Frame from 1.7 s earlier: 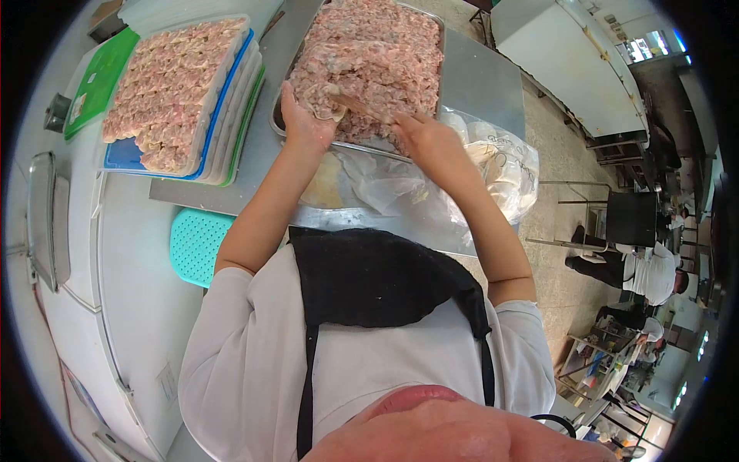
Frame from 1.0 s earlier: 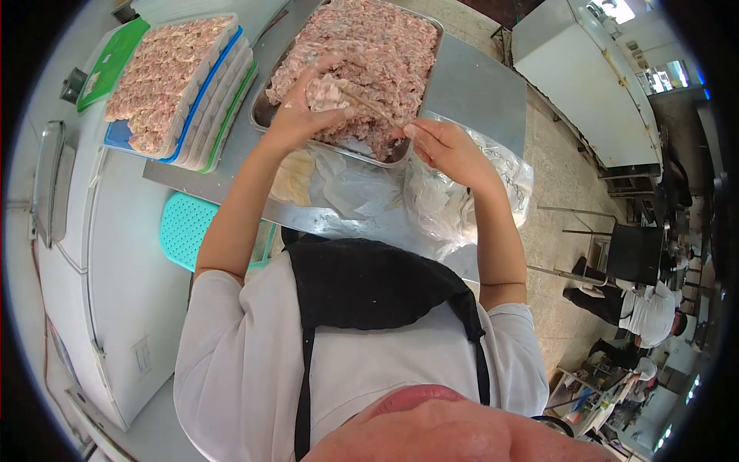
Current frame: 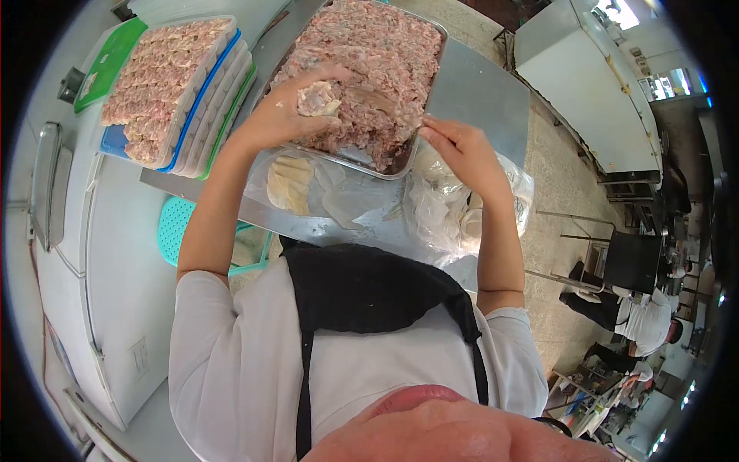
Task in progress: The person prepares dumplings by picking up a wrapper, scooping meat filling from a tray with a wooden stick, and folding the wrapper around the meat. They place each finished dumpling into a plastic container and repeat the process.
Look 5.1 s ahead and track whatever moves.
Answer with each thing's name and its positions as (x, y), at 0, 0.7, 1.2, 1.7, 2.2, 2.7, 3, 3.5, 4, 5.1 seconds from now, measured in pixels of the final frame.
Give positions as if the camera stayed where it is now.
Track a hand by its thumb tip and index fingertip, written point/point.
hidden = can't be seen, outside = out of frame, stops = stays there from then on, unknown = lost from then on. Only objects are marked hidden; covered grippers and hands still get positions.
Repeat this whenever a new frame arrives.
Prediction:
wooden stick: (387, 105) (395, 132) (269, 150) (204, 145) (309, 147) (285, 154) hidden hidden hidden (321, 131)
meat-filled dumpling wrapper: (318, 99) (312, 120) (254, 129) (124, 137) (119, 138) (126, 138) (130, 144) stops
round dumpling wrapper: hidden hidden hidden hidden hidden hidden hidden (295, 185) (288, 155) (235, 110)
left hand: (341, 120)/(347, 85) (331, 141)/(329, 111) (262, 153)/(256, 126) (125, 160)/(124, 128) (110, 144)/(109, 105) (112, 140)/(117, 106) (107, 147)/(107, 117) (294, 169)/(295, 161) (277, 150)/(276, 148) (228, 98)/(239, 91)
right hand: (420, 131)/(418, 120) (425, 147)/(426, 137) (314, 174)/(320, 151) (221, 171)/(228, 146) (313, 184)/(320, 170) (293, 170)/(300, 170) (377, 131)/(392, 138) (388, 146)/(392, 149) (385, 142)/(390, 141) (338, 132)/(352, 136)

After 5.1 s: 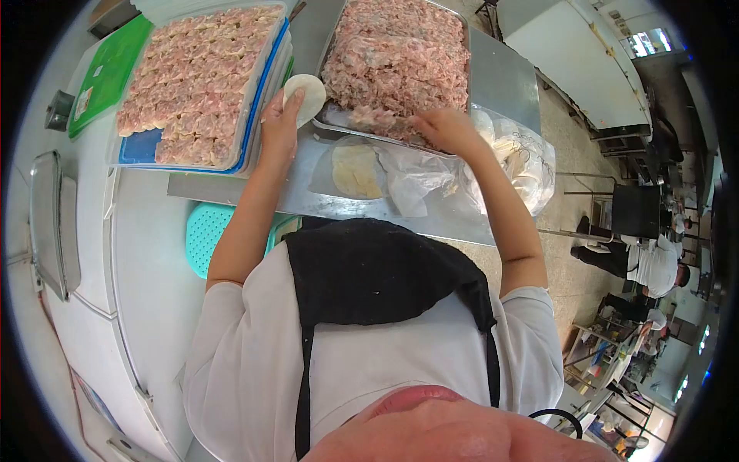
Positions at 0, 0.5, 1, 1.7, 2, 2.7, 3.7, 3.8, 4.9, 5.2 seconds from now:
wooden stick: (393, 118) (406, 107) (425, 104) (455, 103) (441, 107) (420, 114) (442, 117) (472, 114) (413, 113) (382, 119)
round dumpling wrapper: (304, 99) (329, 103) (390, 90) (429, 97) (405, 102) (406, 103) (401, 100) (408, 110) (131, 144) (148, 134)
left hand: (299, 86)/(304, 80) (311, 85)/(325, 80) (349, 59)/(383, 52) (453, 113)/(458, 73) (418, 114)/(410, 94) (426, 126)/(423, 107) (423, 125)/(410, 92) (434, 129)/(421, 95) (137, 146)/(122, 108) (156, 133)/(145, 88)
right hand: (414, 118)/(422, 121) (424, 120)/(420, 127) (462, 126)/(462, 117) (494, 126)/(483, 117) (465, 125)/(457, 118) (453, 135)/(447, 126) (488, 137)/(485, 122) (510, 138)/(503, 122) (438, 149)/(436, 135) (414, 149)/(412, 139)

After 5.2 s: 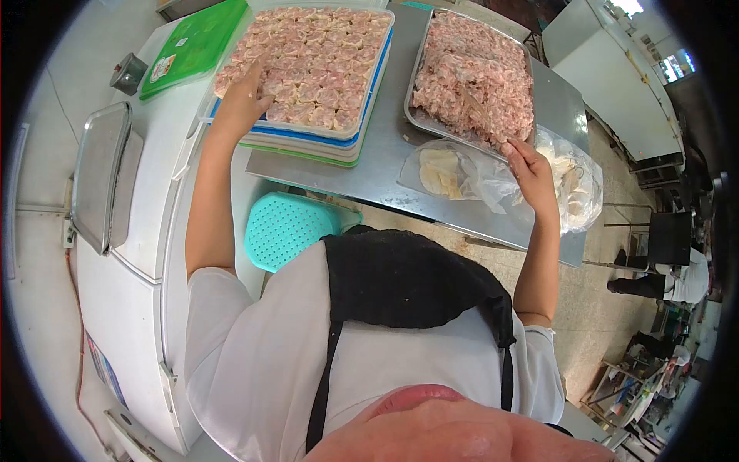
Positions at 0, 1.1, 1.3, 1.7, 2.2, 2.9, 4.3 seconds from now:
wooden stick: (483, 120) (511, 139) (516, 151) (521, 147) (493, 141) (492, 137) (542, 101)
round dumpling wrapper: (440, 172) (446, 180) (438, 173) (417, 138) (423, 97) (432, 100) (493, 80)
left hand: (267, 96)/(264, 51) (454, 157)/(454, 150) (445, 154)/(441, 147) (418, 120)/(418, 116) (420, 76)/(424, 72) (444, 86)/(440, 83) (491, 53)/(497, 60)
right hand: (508, 146)/(504, 140) (528, 142)/(527, 144) (535, 152)/(533, 152) (534, 146)/(534, 148) (513, 145)/(513, 153) (508, 136)/(514, 145) (559, 121)/(551, 116)

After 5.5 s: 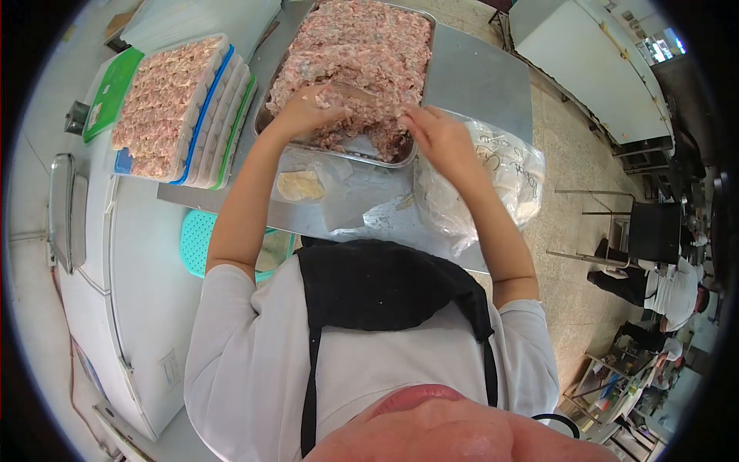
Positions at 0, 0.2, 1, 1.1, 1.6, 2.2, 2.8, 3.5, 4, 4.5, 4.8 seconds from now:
wooden stick: (369, 100) (380, 110) (385, 120) (399, 123) (277, 132) (218, 142) (276, 136) (313, 133) (317, 138) (324, 135) (362, 136)
round dumpling wrapper: (330, 99) (332, 102) (336, 110) (329, 114) (255, 120) (199, 123) (181, 138) (119, 152) (115, 154) (121, 151) hidden
left hand: (346, 109)/(334, 97) (355, 122)/(342, 98) (353, 130)/(335, 94) (352, 130)/(337, 84) (269, 138)/(269, 108) (211, 142)/(214, 114) (198, 157)/(189, 120) (126, 159)/(117, 132) (118, 160)/(123, 143) (123, 161)/(123, 149) (122, 151)/(123, 141)
right hand: (403, 121)/(407, 110) (405, 121)/(408, 115) (412, 128)/(412, 121) (428, 137)/(428, 128) (307, 151)/(312, 131) (253, 164)/(261, 143) (300, 159)/(308, 140) (330, 166)/(336, 155) (327, 161)/(332, 150) (341, 151)/(348, 143) (378, 145)/(388, 143)

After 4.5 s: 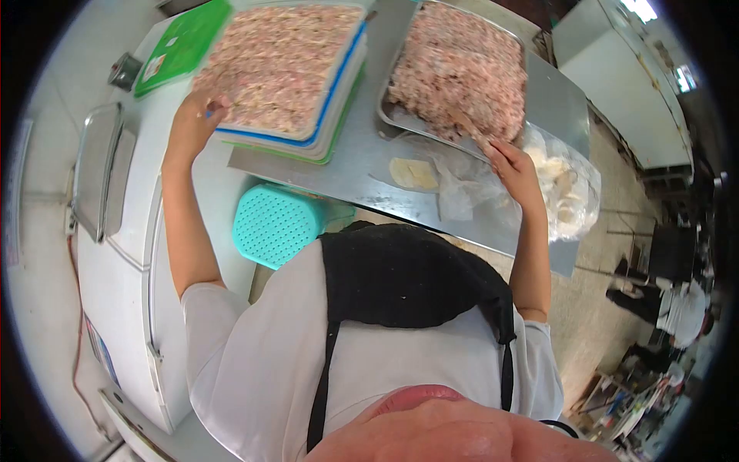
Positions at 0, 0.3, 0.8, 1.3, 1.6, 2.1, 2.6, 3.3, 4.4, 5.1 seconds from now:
wooden stick: (471, 129) (494, 138) (520, 135) (521, 146) (494, 147) (474, 143) (455, 140) (456, 122) (498, 90) (478, 105)
round dumpling wrapper: (413, 174) (413, 174) (422, 176) (413, 154) (404, 140) (394, 118) (386, 99) (381, 100) (452, 70) (449, 93)
left hand: (220, 106)/(222, 93) (251, 85)/(256, 72) (421, 166)/(420, 156) (415, 144)/(408, 144) (402, 122)/(402, 119) (386, 98)/(385, 91) (375, 79)/(382, 72) (370, 84)/(377, 75) (463, 66)/(457, 50) (469, 110)/(452, 80)
right hand: (491, 147)/(489, 142) (511, 148)/(512, 148) (536, 136)/(540, 139) (537, 148)/(538, 149) (515, 149)/(515, 152) (489, 129)/(491, 130) (477, 144)/(481, 148) (468, 125)/(469, 140) (522, 107)/(515, 100) (509, 124)/(507, 116)

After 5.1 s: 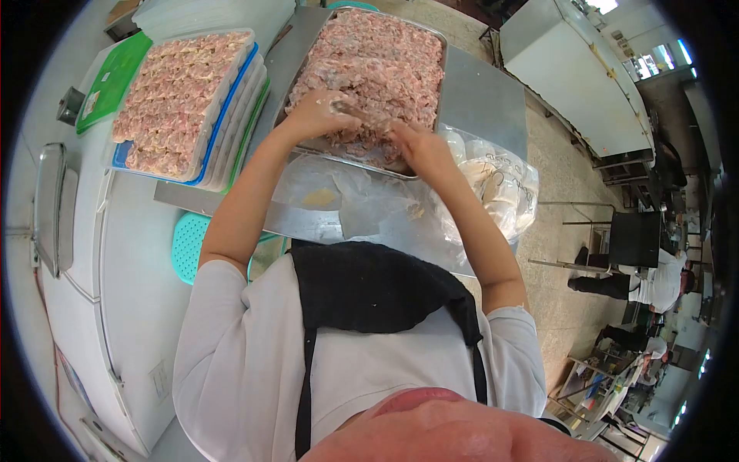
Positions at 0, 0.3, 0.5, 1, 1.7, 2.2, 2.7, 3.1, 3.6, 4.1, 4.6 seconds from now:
wooden stick: (365, 117) (395, 123) (391, 128) (364, 124) (394, 138) (385, 146) (425, 148) (413, 157) (399, 167) (407, 155) (395, 149)
round dumpling wrapper: (339, 107) (355, 115) (356, 120) (332, 114) (121, 144) (123, 141) hidden hidden hidden hidden hidden
small yellowish wrapper piece: (320, 199) (320, 199) (320, 199) (320, 199) (320, 199) (320, 199) (320, 199) (320, 199) (320, 193) (301, 139) (346, 118)
left hand: (356, 124)/(344, 93) (373, 132)/(377, 104) (371, 137)/(372, 113) (356, 128)/(346, 107) (123, 148)/(110, 119) (125, 144)/(119, 110) (118, 135)/(122, 113) (304, 178)/(306, 170) (315, 190)/(312, 183) (293, 147)/(301, 143) (337, 121)/(348, 114)
right hand: (401, 132)/(401, 123) (432, 142)/(426, 130) (423, 147)/(416, 133) (402, 145)/(399, 131) (406, 151)/(405, 143) (399, 161)/(399, 153) (445, 146)/(463, 148) (441, 142)/(442, 144) (424, 174)/(427, 174) (428, 158)/(440, 164) (410, 153)/(420, 158)

